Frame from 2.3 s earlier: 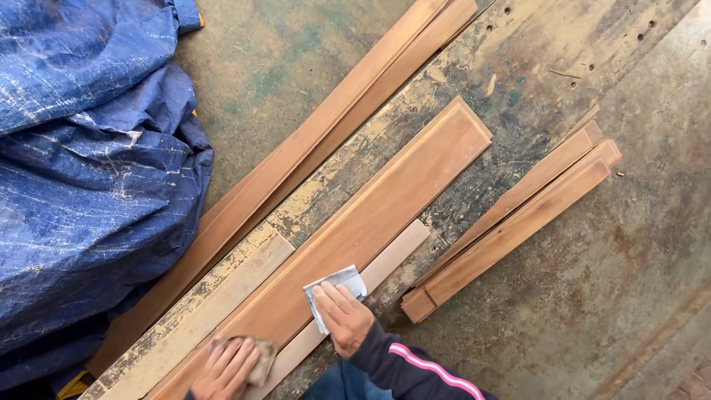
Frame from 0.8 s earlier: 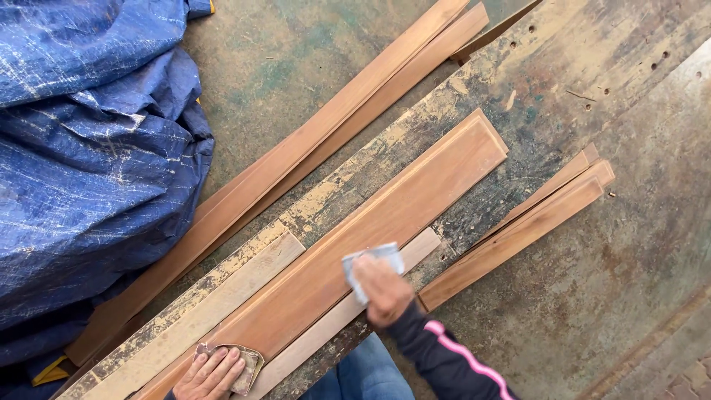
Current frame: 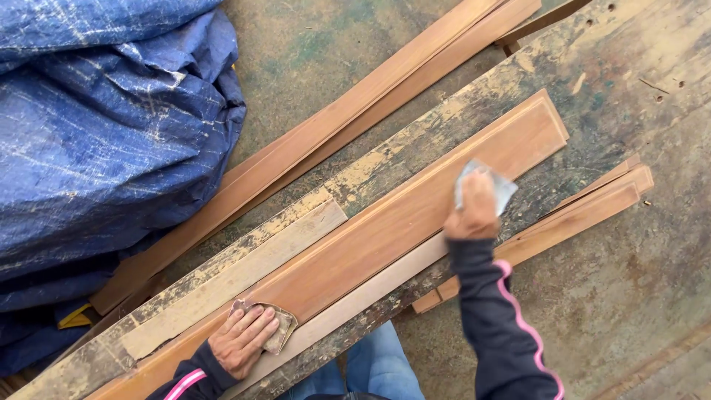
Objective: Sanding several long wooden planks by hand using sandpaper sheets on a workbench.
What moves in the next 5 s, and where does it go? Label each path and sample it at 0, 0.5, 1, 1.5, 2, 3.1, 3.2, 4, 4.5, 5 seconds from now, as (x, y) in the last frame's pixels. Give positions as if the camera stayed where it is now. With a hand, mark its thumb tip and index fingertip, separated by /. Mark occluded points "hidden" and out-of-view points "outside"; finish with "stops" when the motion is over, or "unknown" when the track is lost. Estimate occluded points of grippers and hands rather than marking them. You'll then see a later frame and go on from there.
light blue folded sandpaper: (485, 187) (443, 238) (350, 296) (337, 309) (368, 289) (250, 342) (223, 369) (254, 322) (351, 270) (247, 319)
worn brown sandpaper pad: (268, 326) (262, 332) outside outside outside outside outside outside (299, 300) outside
left hand: (257, 342)/(271, 317) (256, 350)/(267, 331) outside outside outside outside outside outside (292, 318)/(299, 299) outside
right hand: (465, 196)/(469, 175) (412, 241)/(418, 232) (338, 301)/(337, 285) (321, 315)/(318, 300) (346, 293)/(349, 280) (244, 348)/(235, 331) (229, 371)/(218, 356) (241, 334)/(237, 312) (333, 273)/(335, 261) (253, 334)/(229, 316)

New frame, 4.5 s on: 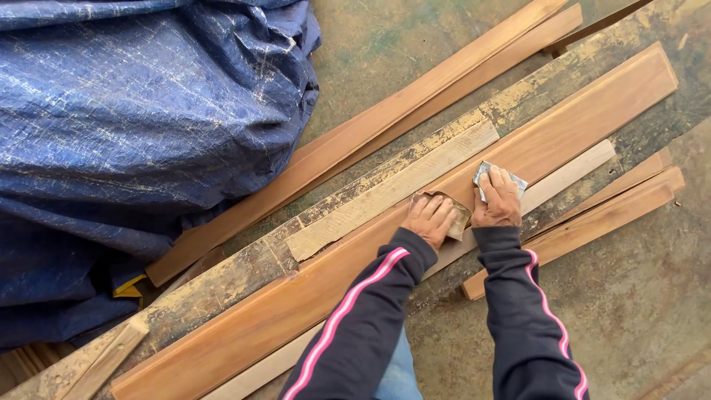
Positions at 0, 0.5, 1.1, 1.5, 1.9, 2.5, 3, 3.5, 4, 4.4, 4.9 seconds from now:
light blue folded sandpaper: (499, 182) (402, 225) (426, 210) (425, 216) (378, 242) (456, 194) (516, 166) (515, 162) (377, 250) (456, 195) (463, 190)
worn brown sandpaper pad: (443, 214) (252, 329) (257, 327) (254, 329) (255, 327) (255, 326) (401, 229) (467, 193) (251, 330) stops
left hand: (432, 234)/(446, 211) (248, 341)/(257, 318) (252, 342)/(260, 318) (252, 345)/(260, 321) (252, 344)/(261, 320) (258, 342)/(265, 317) (405, 242)/(402, 219) (474, 207)/(468, 185) (270, 336)/(255, 322) (264, 337)/(255, 320) (264, 338)/(255, 320)
right hand: (478, 189)/(482, 176) (404, 241)/(386, 221) (403, 223)/(401, 206) (415, 224)/(413, 205) (370, 255)/(358, 238) (445, 200)/(442, 185) (498, 179)/(498, 167) (501, 177)/(501, 162) (396, 265)/(372, 239) (441, 208)/(437, 188) (441, 195)/(443, 182)

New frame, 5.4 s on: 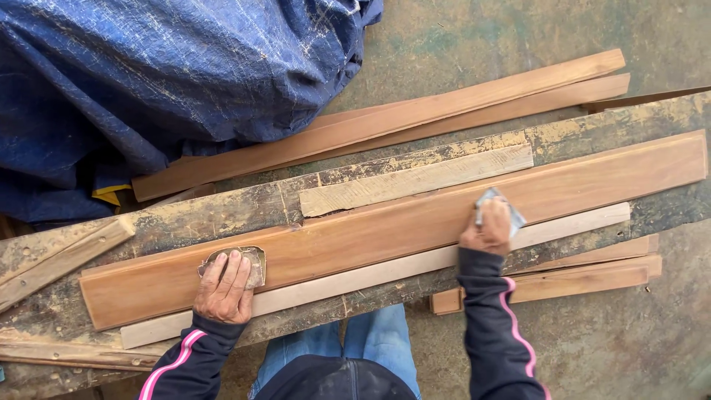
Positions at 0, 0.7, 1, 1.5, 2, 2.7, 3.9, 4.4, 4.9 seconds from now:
light blue folded sandpaper: (499, 212) (324, 269) (489, 235) (508, 224) (542, 199) (641, 168) (517, 217) (536, 206) (539, 207)
worn brown sandpaper pad: (235, 268) (236, 267) (235, 269) (236, 268) (234, 266) (528, 193) (393, 243) (394, 239) (351, 242)
left hand: (249, 281)/(246, 260) (249, 281)/(246, 260) (248, 280)/(245, 260) (248, 279)/(245, 259) (246, 279)/(244, 260) (519, 208)/(529, 184) (394, 256)/(403, 235) (393, 256)/(406, 234) (345, 257)/(361, 237)
right hand: (477, 211)/(485, 201) (323, 293)/(307, 269) (458, 239)/(464, 227) (475, 224)/(484, 214) (498, 201)/(505, 189) (618, 170)/(627, 159) (502, 234)/(507, 207) (519, 211)/(525, 194) (517, 205)/(529, 194)

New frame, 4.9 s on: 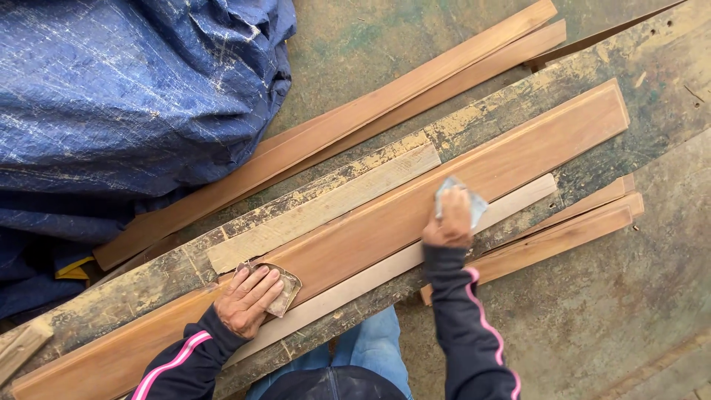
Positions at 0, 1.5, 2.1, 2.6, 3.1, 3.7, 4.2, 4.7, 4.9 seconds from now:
light blue folded sandpaper: (460, 202) (462, 185) (394, 214) (401, 213) (406, 221) (394, 223) (390, 247) (417, 243) (288, 288)
worn brown sandpaper pad: (271, 287) (272, 286) (206, 335) (208, 334) (207, 335) (206, 335) (208, 334) (206, 336) (203, 338)
left hand: (270, 303)/(278, 280) (267, 305)/(278, 281) (209, 352)/(213, 327) (211, 350)/(214, 326) (210, 351)/(213, 327) (211, 351)/(212, 328) (210, 352)/(213, 327) (207, 351)/(212, 327) (204, 353)/(209, 329)
right hand: (439, 204)/(447, 191) (437, 194)/(440, 180) (378, 228)/(376, 206) (384, 225)/(382, 207) (386, 227)/(388, 215) (384, 237)/(377, 217) (381, 263)/(371, 244) (397, 252)/(399, 235) (292, 316)/(269, 294)

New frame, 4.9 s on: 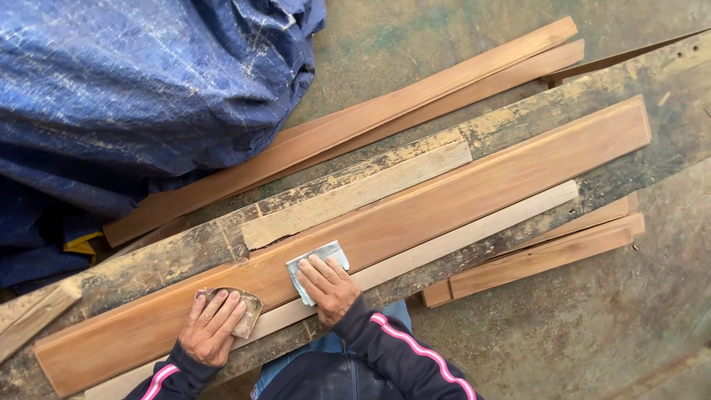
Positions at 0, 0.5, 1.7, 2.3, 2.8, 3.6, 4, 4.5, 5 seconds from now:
light blue folded sandpaper: (318, 269) (463, 191) (528, 175) (506, 177) (526, 173) (614, 131) (630, 117) (634, 152) (637, 140)
worn brown sandpaper pad: (232, 311) (411, 217) (457, 210) stops
left hand: (232, 326)/(240, 303) (410, 236)/(422, 210) (450, 227)/(468, 203) (452, 225)/(468, 203) (451, 225)/(468, 202) (448, 225)/(465, 203) stops
right hand: (320, 296)/(300, 273) (451, 202)/(449, 183) (523, 192)/(515, 168) (511, 187)/(503, 166) (530, 179)/(522, 160) (593, 136)/(604, 119) (600, 127)/(605, 110) (614, 154)/(622, 143) (615, 144)/(624, 131)

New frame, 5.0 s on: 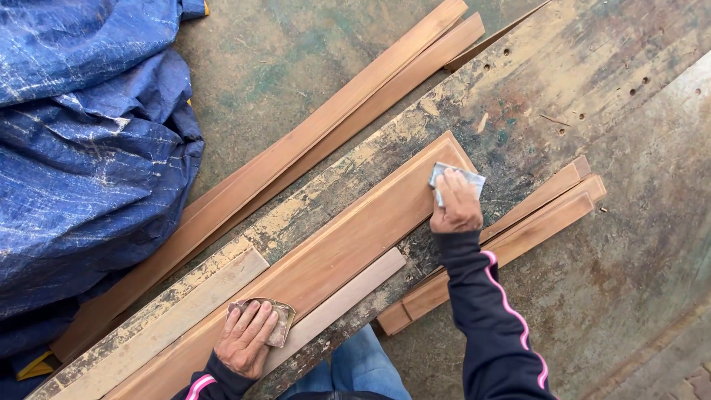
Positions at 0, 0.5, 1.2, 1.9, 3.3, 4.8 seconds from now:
light blue folded sandpaper: (457, 182) (432, 209) (395, 236) (447, 194) (426, 218) (448, 186)
worn brown sandpaper pad: (264, 321) (345, 267) (273, 318) (270, 320) (336, 253) (338, 253)
left hand: (267, 338)/(273, 313) (342, 288)/(352, 258) (262, 334)/(277, 311) (264, 334)/(275, 310) (331, 274)/(346, 248) (329, 269)/(348, 244)
right hand: (437, 190)/(440, 175) (419, 222)/(417, 200) (394, 248)/(381, 234) (426, 201)/(432, 184) (416, 230)/(414, 212) (425, 196)/(431, 174)

